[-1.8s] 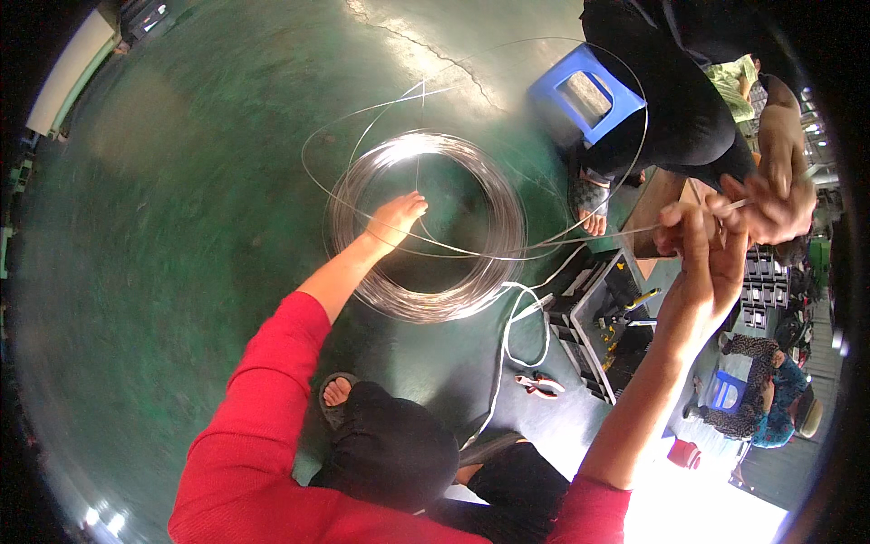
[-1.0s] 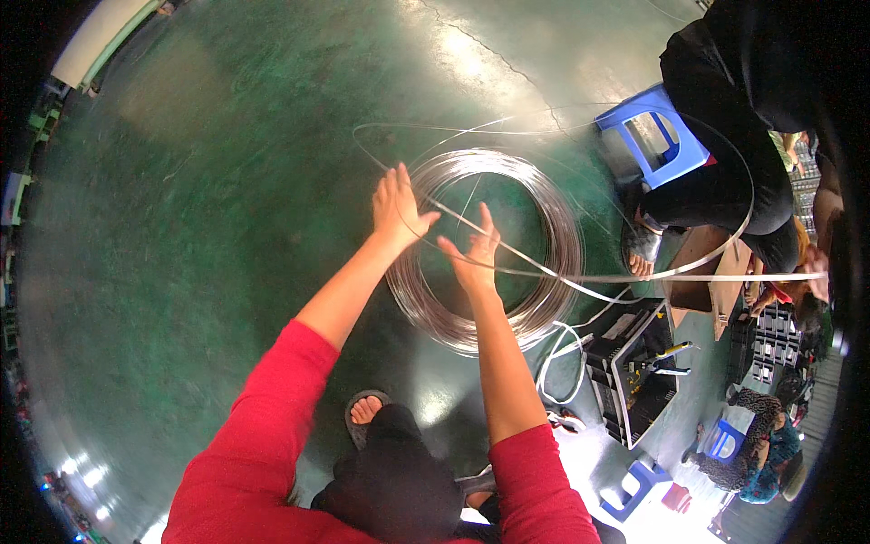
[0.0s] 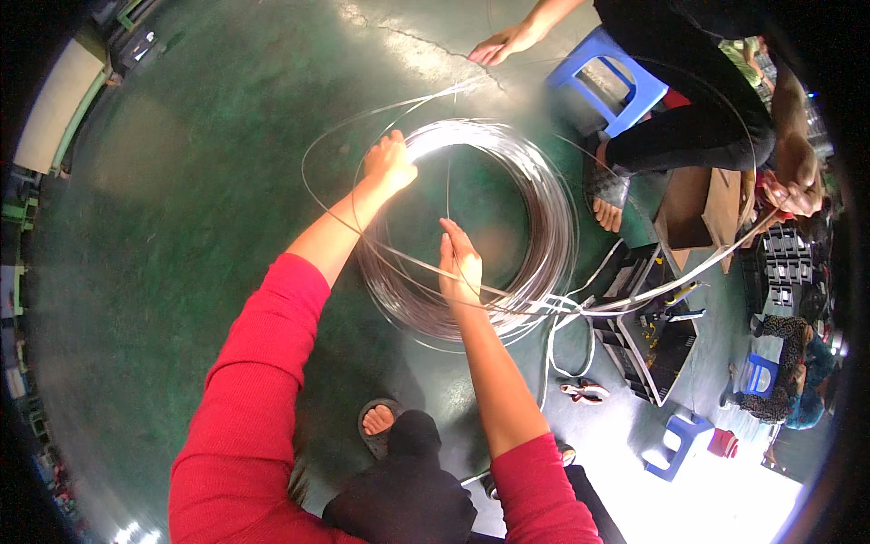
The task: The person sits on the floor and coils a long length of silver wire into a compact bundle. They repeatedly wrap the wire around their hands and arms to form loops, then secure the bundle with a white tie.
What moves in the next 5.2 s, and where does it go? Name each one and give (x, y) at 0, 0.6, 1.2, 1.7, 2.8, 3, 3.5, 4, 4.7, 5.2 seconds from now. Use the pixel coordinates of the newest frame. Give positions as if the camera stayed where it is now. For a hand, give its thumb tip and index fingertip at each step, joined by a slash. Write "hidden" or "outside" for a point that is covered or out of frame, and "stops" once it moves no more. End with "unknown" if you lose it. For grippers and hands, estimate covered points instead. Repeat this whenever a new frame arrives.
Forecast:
coil of silver wire: (465, 231) (461, 234) (455, 240) (453, 243) (455, 247) (454, 249) (448, 247) (444, 261) (466, 280) (455, 283)
left hand: (400, 165)/(392, 144) (388, 179)/(379, 155) (381, 191)/(370, 166) (376, 197)/(364, 171) (377, 210)/(366, 184) (375, 210)/(364, 187) (374, 206)/(360, 185) (356, 219)/(357, 183) (427, 266)/(416, 229) (345, 231)/(340, 186)
right hand: (448, 237)/(444, 223) (472, 252)/(467, 236) (470, 310)/(461, 298) (535, 292)/(525, 279) (420, 198)/(426, 202) (447, 214)/(452, 214) (510, 264)/(512, 264) (473, 265)/(472, 261) (620, 279)/(619, 265) (644, 260)/(642, 247)

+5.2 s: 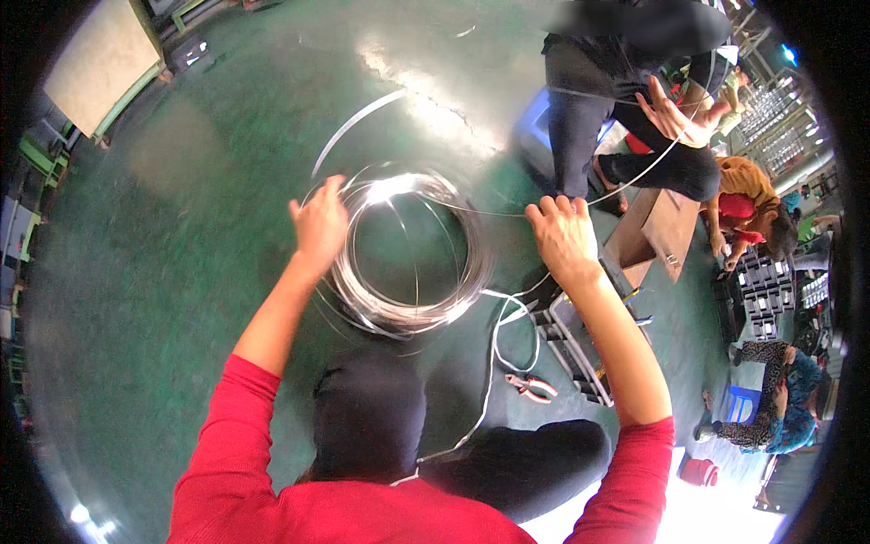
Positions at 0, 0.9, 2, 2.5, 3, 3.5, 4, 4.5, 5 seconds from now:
left hand: (335, 205)/(337, 176) (362, 226)/(358, 201) (368, 215)/(343, 184) (347, 208)/(363, 208) (321, 182)/(324, 193) (320, 113)/(348, 117) (375, 323)/(390, 310) (429, 250)/(461, 240) (568, 33)/(569, 24)
right hand: (537, 226)/(535, 218) (669, 149)/(687, 110) (766, 286)/(769, 261) (624, 236)/(616, 215) (366, 255)/(391, 218) (562, 181)/(539, 173) unknown

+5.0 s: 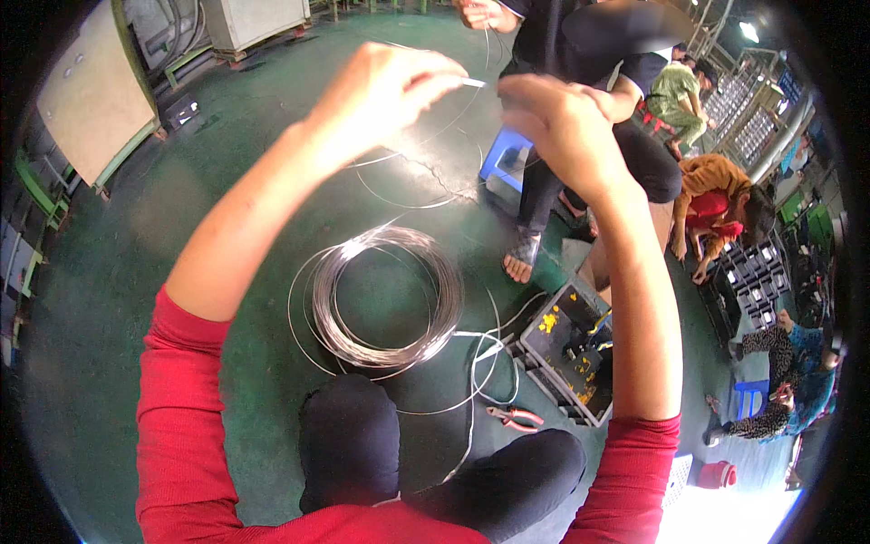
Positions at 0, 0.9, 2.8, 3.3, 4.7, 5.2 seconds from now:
left hand: (453, 84)/(459, 75) (262, 118)/(255, 92) (297, 231)/(278, 207) (321, 236)/(329, 237) (373, 389)/(374, 353) (368, 390)/(372, 363)
right hand: (506, 111)/(506, 86) (698, 208)/(694, 193) (648, 215)/(646, 194) (352, 360)/(355, 348) (501, 310)/(507, 312) (497, 293)/(504, 294)

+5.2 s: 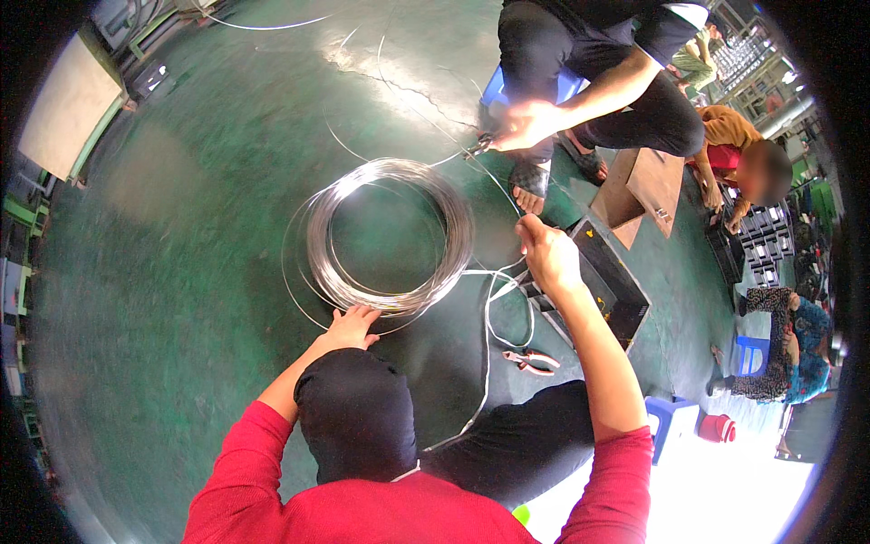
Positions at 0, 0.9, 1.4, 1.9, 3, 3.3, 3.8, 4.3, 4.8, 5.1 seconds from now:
coil of silver wire: (389, 238) (389, 238) (389, 238) (389, 238) (389, 238) (392, 238) (393, 243) (365, 243) (375, 245) (377, 246)
right hand: (519, 230)/(525, 232) (514, 217)/(518, 216) (514, 211)/(519, 213) (519, 206)/(523, 207) (485, 277)/(494, 284) (469, 264)/(469, 274) (442, 282)/(464, 289) (447, 283)/(459, 293) (431, 318)/(430, 321) (442, 327)/(440, 330)

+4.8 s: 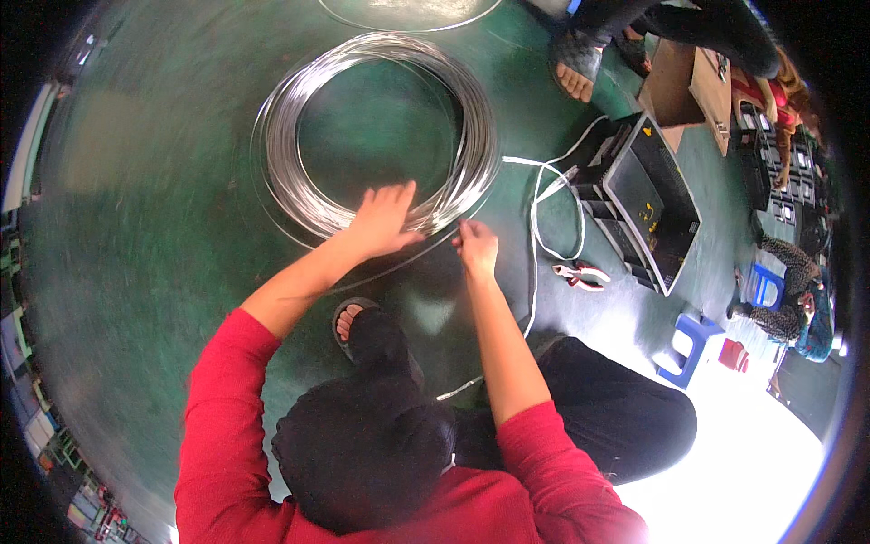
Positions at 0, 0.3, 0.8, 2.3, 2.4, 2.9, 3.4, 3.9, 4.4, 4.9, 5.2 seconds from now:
coil of silver wire: (379, 140) (382, 141) (388, 139) (521, 319) (517, 332) (439, 382) (441, 382) (462, 400) (447, 365) (447, 383) (434, 369)
left hand: (421, 242)/(414, 189) (421, 237)/(417, 200) (447, 223)/(426, 218) (512, 300)/(491, 310) (519, 309)/(497, 315) (166, 479)/(126, 417) (491, 435)/(386, 367) (468, 435)/(402, 414) (457, 402)/(374, 381) (418, 425)/(364, 413) (402, 421)/(352, 403)
right hand: (460, 225)/(457, 228) (473, 234)/(470, 237) (443, 223)/(434, 212) (566, 272)/(495, 245) (563, 294)/(501, 256) (510, 340)/(445, 277) (542, 289)/(452, 245) (522, 311)/(421, 291) (507, 191)/(467, 204) (517, 237)/(456, 229) (511, 183)/(429, 201)

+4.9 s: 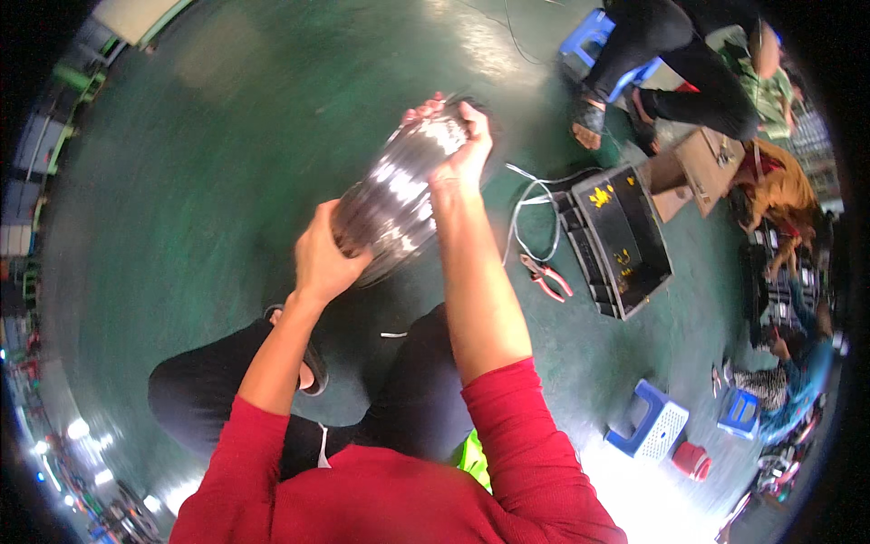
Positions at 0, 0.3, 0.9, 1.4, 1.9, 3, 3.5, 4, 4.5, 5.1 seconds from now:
coil of silver wire: (405, 188) (401, 185) (405, 175) (388, 172) (389, 174) (366, 169) (347, 168) (365, 164) (367, 162) (341, 164)
white tie strap: (538, 214) (538, 214) (528, 199) (516, 216) (397, 206) (336, 125) (320, 140) (334, 178) (349, 199) (319, 163)
left hand: (367, 242)/(341, 197) (361, 216)/(344, 170) (345, 208)/(331, 173) (343, 191)/(326, 156) (370, 186)/(345, 144) (366, 176)/(329, 131) (359, 172)/(318, 110) (369, 167)/(336, 114) (374, 170)/(330, 108) (368, 174)/(331, 121)
right hand: (469, 103)/(443, 97) (480, 104)/(439, 100) (536, 196)/(544, 192) (518, 207)/(520, 199) (367, 135)/(362, 137) (389, 170)/(409, 133) (344, 156)/(349, 147) (335, 219)/(318, 199) (392, 131)/(391, 111) (312, 112)/(315, 94)

